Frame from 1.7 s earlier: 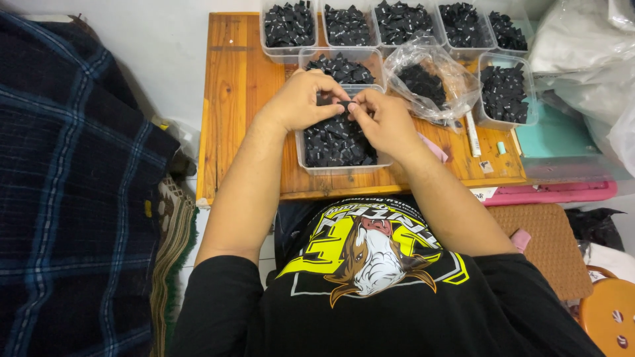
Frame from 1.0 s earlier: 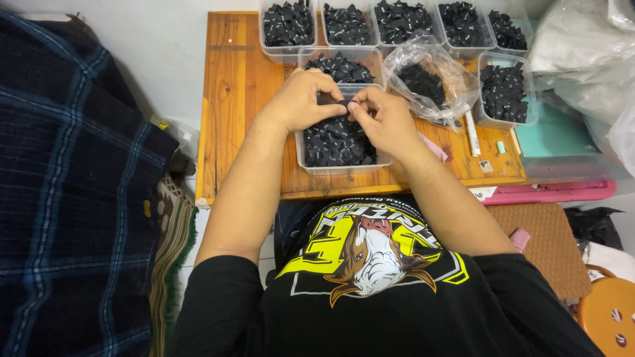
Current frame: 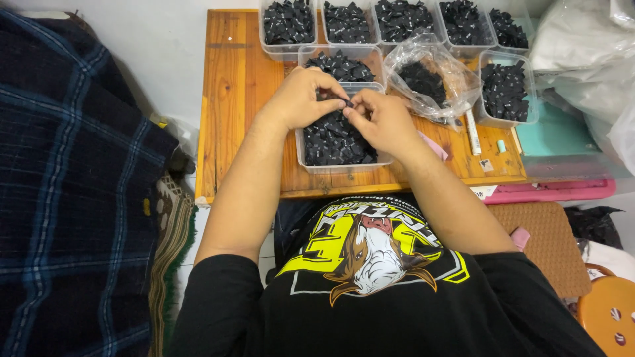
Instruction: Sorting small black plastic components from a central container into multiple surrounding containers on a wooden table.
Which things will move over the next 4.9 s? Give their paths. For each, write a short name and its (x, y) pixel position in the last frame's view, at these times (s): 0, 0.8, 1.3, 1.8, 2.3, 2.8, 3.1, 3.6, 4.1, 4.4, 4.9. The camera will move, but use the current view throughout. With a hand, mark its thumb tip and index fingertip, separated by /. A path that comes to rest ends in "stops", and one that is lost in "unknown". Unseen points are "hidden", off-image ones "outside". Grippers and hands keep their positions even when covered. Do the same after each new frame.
small black plastic component: (348, 103) (345, 98) (345, 98) (345, 98) (339, 86) (339, 86) (339, 86) (341, 88) (339, 85) hidden hidden
left hand: (345, 105)/(349, 96) (343, 101)/(347, 93) (343, 99)/(345, 97) (342, 97)/(345, 97) (337, 85)/(342, 87) (337, 85)/(342, 86) (335, 85)/(343, 87) (335, 87)/(345, 89) (335, 84)/(344, 84) (326, 69)/(336, 62) (334, 91)/(335, 63)
right hand: (348, 112)/(351, 110) (352, 144)/(351, 136) (346, 135)/(341, 129) (347, 138)/(340, 130) (357, 135)/(345, 132) (356, 135)/(344, 129) (355, 134)/(343, 128) stops

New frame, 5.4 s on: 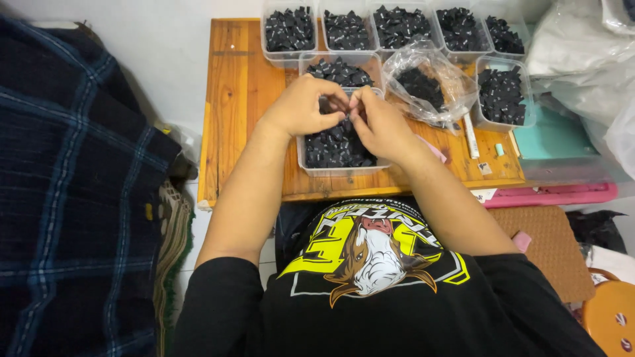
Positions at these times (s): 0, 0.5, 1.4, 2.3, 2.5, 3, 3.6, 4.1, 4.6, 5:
small black plastic component: (347, 112) (346, 115) (342, 109) (334, 81) (329, 74) hidden hidden hidden hidden hidden
small black plastic component: hidden hidden hidden hidden hidden hidden (348, 114) (345, 112) (337, 100) hidden
left hand: (344, 116)/(351, 106) (344, 115)/(347, 108) (337, 103)/(348, 104) (331, 83)/(336, 84) (326, 77)/(332, 75) (324, 80)/(331, 61) (348, 123)/(353, 112) (343, 114)/(344, 109) (334, 102)/(338, 97) (338, 110)/(340, 111)
right hand: (354, 116)/(352, 103) (349, 121)/(349, 104) (348, 116)/(353, 107) (345, 134)/(350, 130) (345, 135)/(348, 130) (343, 136)/(342, 130) (350, 114)/(355, 106) (349, 119)/(352, 102) (347, 141)/(350, 135) (345, 127)/(349, 120)

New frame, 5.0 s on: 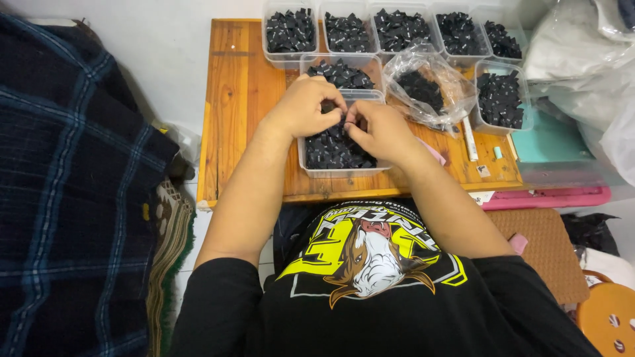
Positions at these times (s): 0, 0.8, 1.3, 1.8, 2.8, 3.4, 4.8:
small black plastic component: (344, 118) (349, 119) (348, 114) (349, 105) stops
right hand: (347, 129)/(350, 122) (349, 131)/(349, 109) (348, 121)/(351, 118) (353, 109)/(357, 112) (352, 112)/(352, 115) (350, 114)/(350, 114) (347, 123)/(349, 120)

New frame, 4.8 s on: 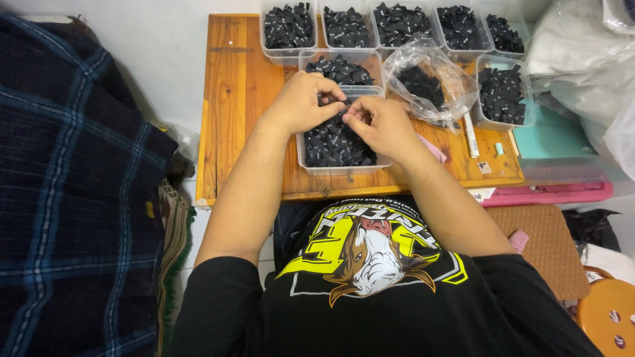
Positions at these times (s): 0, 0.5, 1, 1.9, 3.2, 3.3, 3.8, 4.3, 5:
small black plastic component: (345, 104) (340, 87) hidden hidden hidden hidden hidden hidden hidden
left hand: (341, 105)/(346, 102) (337, 94)/(341, 83) (336, 87)/(342, 77) (350, 116)/(349, 105) (341, 106)/(346, 90) (339, 104)/(346, 94) (351, 119)/(347, 110) (348, 111)/(344, 109) (348, 118)/(339, 108)
right hand: (346, 120)/(349, 117) (342, 128)/(346, 124) (350, 142)/(354, 141) (347, 121)/(351, 118) (349, 148)/(350, 135) (349, 142)/(352, 135) (348, 124)/(351, 121) (349, 122)/(353, 119) (348, 119)/(349, 112)

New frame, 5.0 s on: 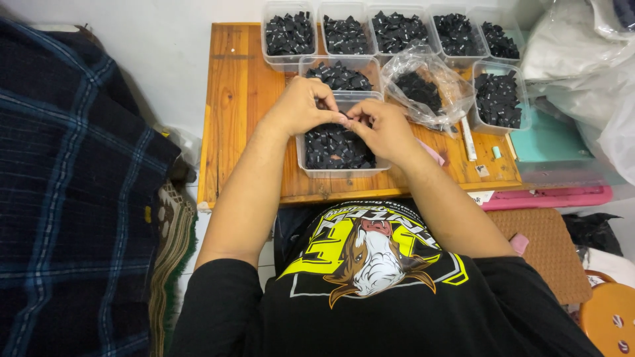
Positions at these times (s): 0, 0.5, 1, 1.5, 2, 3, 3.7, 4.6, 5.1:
small black plastic component: (347, 117) (348, 113) (346, 107) (334, 89) hidden hidden hidden hidden hidden
small black plastic component: hidden hidden hidden hidden hidden hidden (345, 129) (347, 115) hidden
left hand: (347, 122)/(339, 112) (346, 112)/(344, 107) (342, 112)/(346, 104) (328, 87)/(338, 90) (332, 88)/(336, 84) (331, 130)/(338, 123) (336, 134)/(338, 127) (342, 122)/(342, 114) (321, 77)/(311, 65)
right hand: (347, 123)/(348, 116) (346, 125)/(347, 105) (350, 117)/(351, 114) (341, 135)/(344, 128) (340, 139)/(343, 129) (350, 144)/(352, 134) (352, 128)/(344, 120) (350, 122)/(346, 107) (350, 154)/(341, 141)

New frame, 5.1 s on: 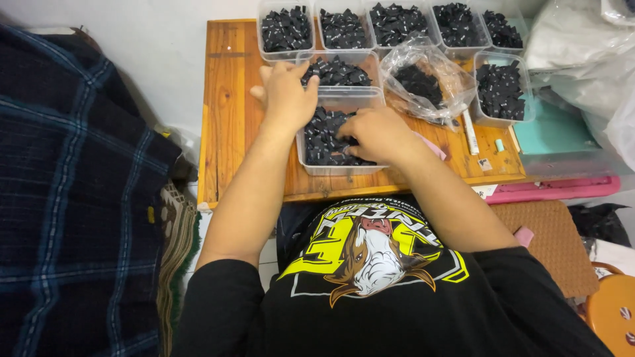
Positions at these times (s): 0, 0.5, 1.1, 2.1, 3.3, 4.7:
small black plastic component: hidden (348, 114) (341, 115) (349, 111) (317, 76) hidden
left hand: (318, 75)/(309, 63) (348, 126)/(349, 106) (340, 114)/(342, 109) (346, 117)/(347, 106) (319, 81)/(318, 77) (338, 105)/(339, 99)
right hand: (350, 151)/(341, 139) (348, 123)/(350, 113) (345, 122)/(348, 116) (349, 120)/(354, 103) (343, 145)/(340, 129) (347, 119)/(349, 113)

